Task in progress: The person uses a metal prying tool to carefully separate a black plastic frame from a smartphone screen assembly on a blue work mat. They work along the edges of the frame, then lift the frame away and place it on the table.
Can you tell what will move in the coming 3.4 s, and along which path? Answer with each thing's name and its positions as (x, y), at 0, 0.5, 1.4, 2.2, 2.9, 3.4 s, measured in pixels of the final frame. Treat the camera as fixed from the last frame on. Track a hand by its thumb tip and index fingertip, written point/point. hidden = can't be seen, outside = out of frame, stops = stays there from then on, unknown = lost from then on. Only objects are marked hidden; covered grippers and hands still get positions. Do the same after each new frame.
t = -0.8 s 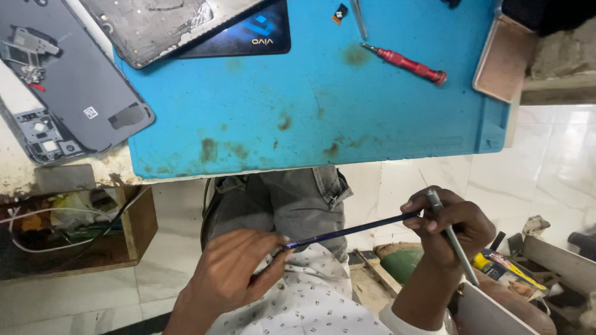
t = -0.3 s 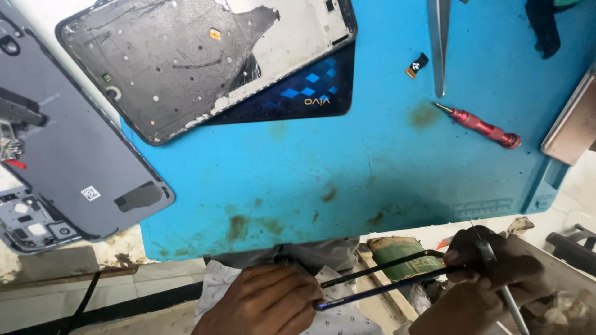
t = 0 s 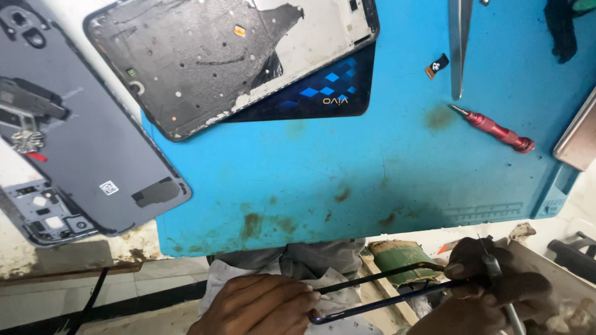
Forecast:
black plastic phone frame: (386, 288) (349, 226) hidden (320, 68) (334, 76) (294, 71)
silver metal prying tool: (503, 293) (505, 183) hidden (474, 48) (452, 63) (445, 9)
grey phone back cover: (88, 130) (88, 130) (75, 131) (136, 134) (38, 130) (0, 129)
grey-blue phone inner housing: (42, 209) (42, 209) outside (28, 206) hidden hidden
left hand: (310, 315)/(311, 296) (239, 256)/(215, 219) (195, 231)/(117, 211) (222, 222)/(161, 218) (145, 209)/(59, 197) (235, 186)/(70, 159)
right hand: (492, 305)/(496, 291) (487, 186)/(510, 197) unknown

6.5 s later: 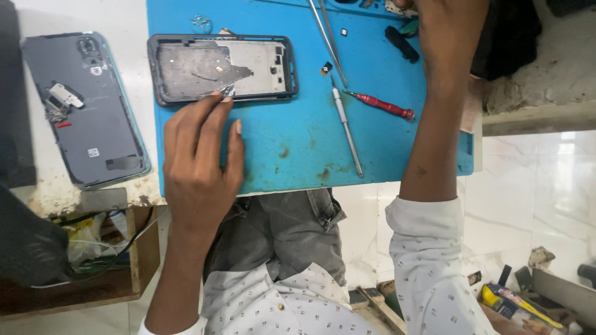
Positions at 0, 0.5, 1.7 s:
left hand: (233, 125)/(226, 101) (224, 137)/(206, 114) (338, 7)/outside
right hand: outside outside (352, 4)/(346, 4)

